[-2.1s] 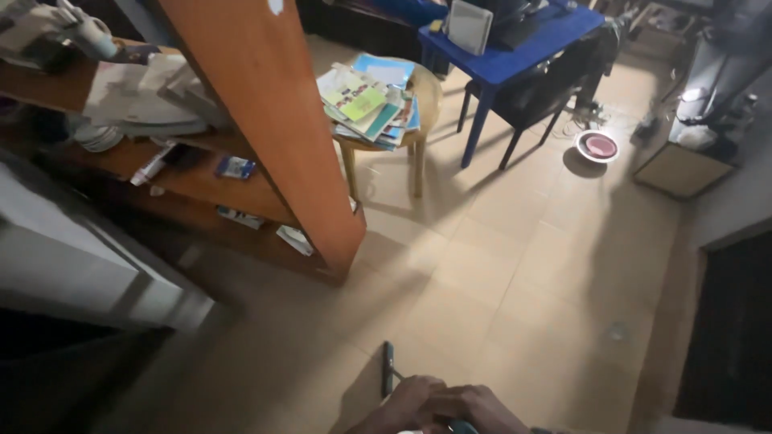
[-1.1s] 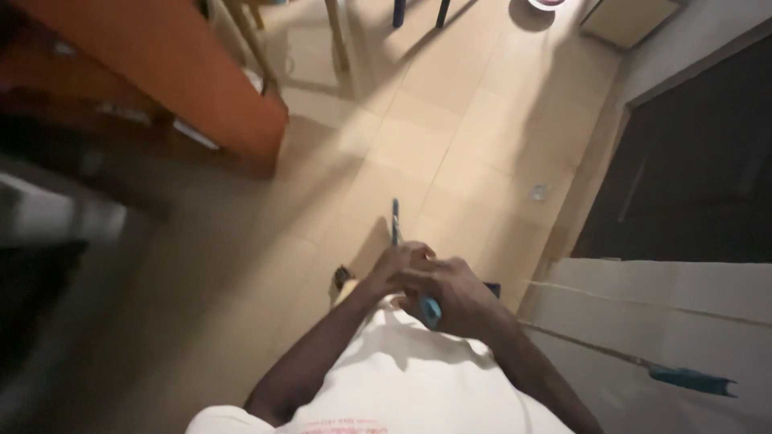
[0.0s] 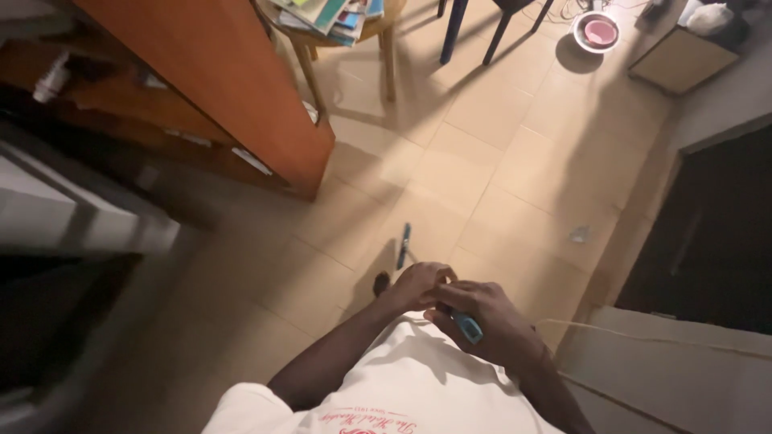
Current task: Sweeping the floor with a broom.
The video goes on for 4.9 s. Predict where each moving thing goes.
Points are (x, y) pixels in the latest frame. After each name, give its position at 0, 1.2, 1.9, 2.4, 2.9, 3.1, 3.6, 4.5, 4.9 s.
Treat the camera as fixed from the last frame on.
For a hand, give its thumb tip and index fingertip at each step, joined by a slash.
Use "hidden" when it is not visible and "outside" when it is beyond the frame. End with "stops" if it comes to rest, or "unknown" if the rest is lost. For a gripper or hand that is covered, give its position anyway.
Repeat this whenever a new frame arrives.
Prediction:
broom with teal head and handle tip: (405, 247) (407, 252) (508, 234) (485, 222) (493, 217) (459, 208) (483, 203) (502, 206) (570, 220)
left hand: (452, 297)/(453, 283) (460, 285)/(458, 272) (515, 281)/(513, 266) (497, 273)/(499, 263) (495, 268)/(498, 257) (476, 257)/(477, 247) (487, 263)/(493, 254) (512, 254)/(513, 246) (555, 265)/(558, 260)
right hand: (429, 316)/(424, 300) (459, 303)/(452, 294) (530, 309)/(532, 295) (514, 293)/(512, 282) (489, 273)/(493, 260) (475, 266)/(477, 254) (470, 265)/(467, 249) (531, 272)/(527, 262) (571, 285)/(569, 267)

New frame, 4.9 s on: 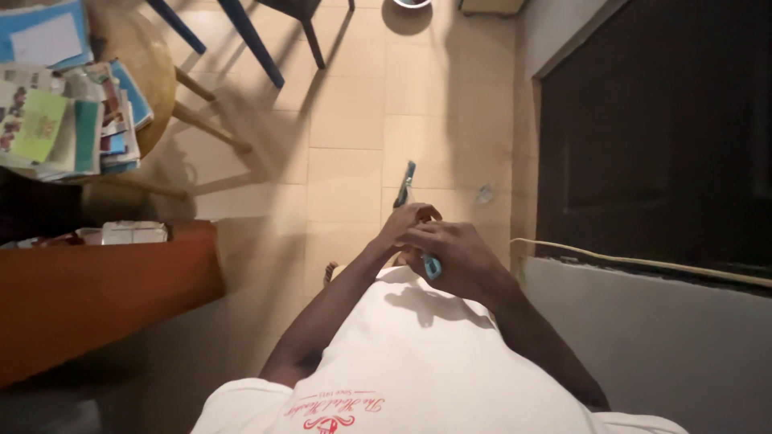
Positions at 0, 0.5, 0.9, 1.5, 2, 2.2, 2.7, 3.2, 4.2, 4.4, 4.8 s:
broom with teal head and handle tip: (408, 184) (351, 187) (383, 186) (280, 170) (299, 156) (307, 152) (289, 151) (396, 139) (356, 103) (382, 91) (373, 28)
left hand: (432, 227)/(435, 219) (403, 229)/(404, 215) (418, 230)/(421, 220) (346, 216)/(347, 201) (360, 213)/(362, 202) (360, 206)/(364, 199) (355, 201)/(352, 180) (431, 191)/(432, 181) (412, 163)/(411, 149) (420, 152)/(425, 140) (408, 104)/(412, 97)
right hand: (407, 260)/(397, 243) (395, 254)/(386, 241) (384, 249)/(376, 231) (303, 232)/(298, 215) (296, 231)/(287, 210) (289, 231)/(280, 210) (328, 215)/(318, 205) (406, 210)/(402, 198) (394, 151)/(388, 134) (392, 128)/(386, 110) (371, 71)/(368, 50)

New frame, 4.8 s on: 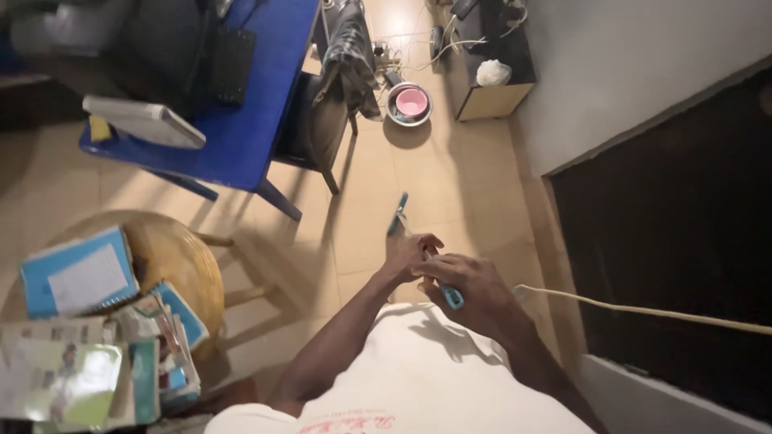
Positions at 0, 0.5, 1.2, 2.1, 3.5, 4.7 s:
broom with teal head and handle tip: (399, 215) (383, 170) (501, 269) (493, 249) (346, 319) (380, 355)
left hand: (438, 256)/(438, 245) (420, 219)/(412, 211) (507, 302)/(504, 294) (525, 291)/(522, 284) (408, 336)/(408, 324) (448, 356)/(441, 337)
right hand: (424, 288)/(416, 268) (417, 249)/(413, 239) (512, 351)/(509, 337) (555, 359)/(552, 339) (354, 407)/(347, 386) outside/(431, 425)

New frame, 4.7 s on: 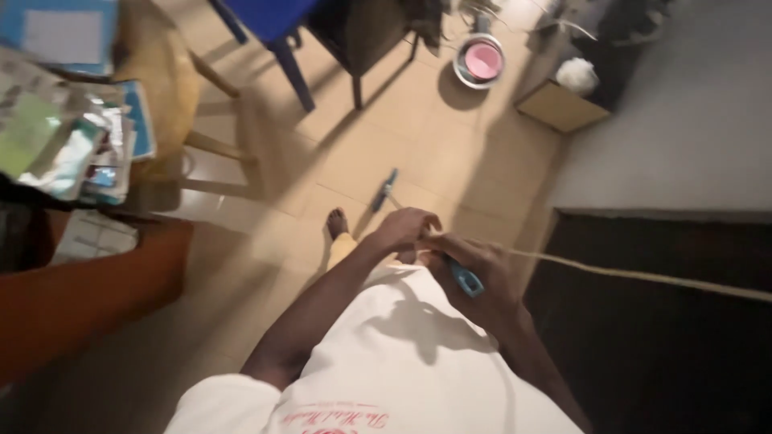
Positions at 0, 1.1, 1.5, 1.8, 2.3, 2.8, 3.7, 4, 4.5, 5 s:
broom with teal head and handle tip: (386, 192) (391, 196) (274, 184) (239, 182) (262, 176) (296, 205) (311, 224) (297, 204) (346, 223) (269, 212)
left hand: (435, 242)/(435, 226) (437, 235)/(435, 223) (370, 209)/(363, 197) (345, 211)/(344, 197) (352, 216)/(357, 202) (375, 236)/(377, 225) (388, 246)/(386, 233) (372, 221)/(377, 218) (393, 263)/(400, 252) (360, 226)/(356, 215)
right hand: (426, 252)/(423, 238) (418, 262)/(414, 242) (344, 230)/(337, 216) (294, 220)/(290, 211) (262, 226)/(260, 207) (348, 269)/(346, 261) (379, 294)/(375, 280) (352, 268)/(351, 261) (321, 282)/(322, 267) (316, 243)/(314, 231)

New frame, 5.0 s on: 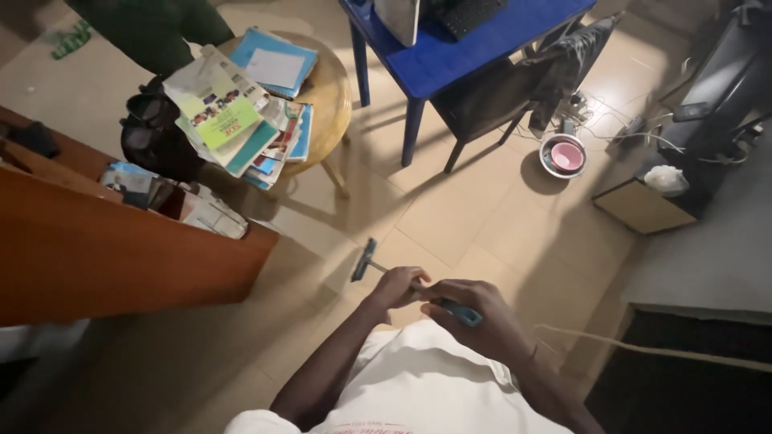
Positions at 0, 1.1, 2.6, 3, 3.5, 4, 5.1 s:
broom with teal head and handle tip: (367, 260) (342, 257) (357, 289) (411, 281) (423, 313) (310, 241) (363, 282)
left hand: (429, 293)/(427, 281) (400, 296)/(405, 286) (426, 329)/(423, 312) (444, 316)/(449, 306) (426, 322)/(435, 312) (380, 284)/(382, 272) (431, 317)/(429, 303)
right hand: (427, 308)/(425, 296) (370, 299)/(372, 288) (426, 368)/(425, 359) (407, 324)/(405, 316) (370, 308)/(369, 291) (339, 286)/(336, 273) (413, 339)/(411, 328)

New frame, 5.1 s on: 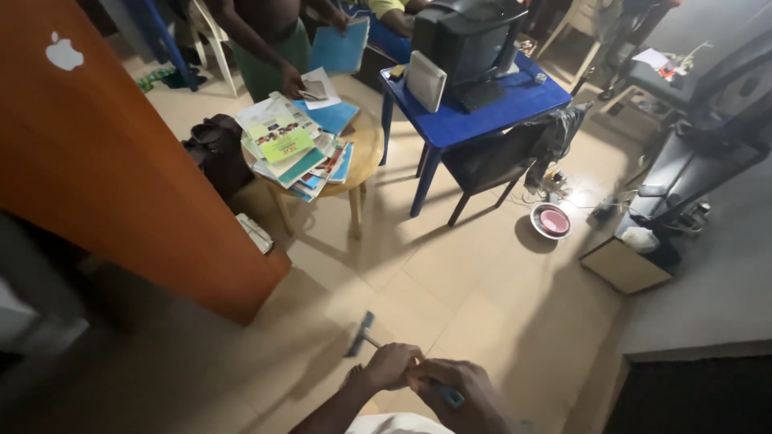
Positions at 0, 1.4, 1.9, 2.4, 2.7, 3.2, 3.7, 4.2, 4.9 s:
broom with teal head and handle tip: (363, 335) (305, 360) (399, 378) (348, 384) (359, 415) outside outside outside outside
left hand: (422, 377)/(420, 364) (379, 399)/(376, 386) outside/(397, 425) (386, 430)/(385, 416) outside/(409, 422) outside outside outside outside
right hand: (416, 387)/(413, 377) outside/(369, 424) outside/(338, 408) outside outside outside outside outside outside

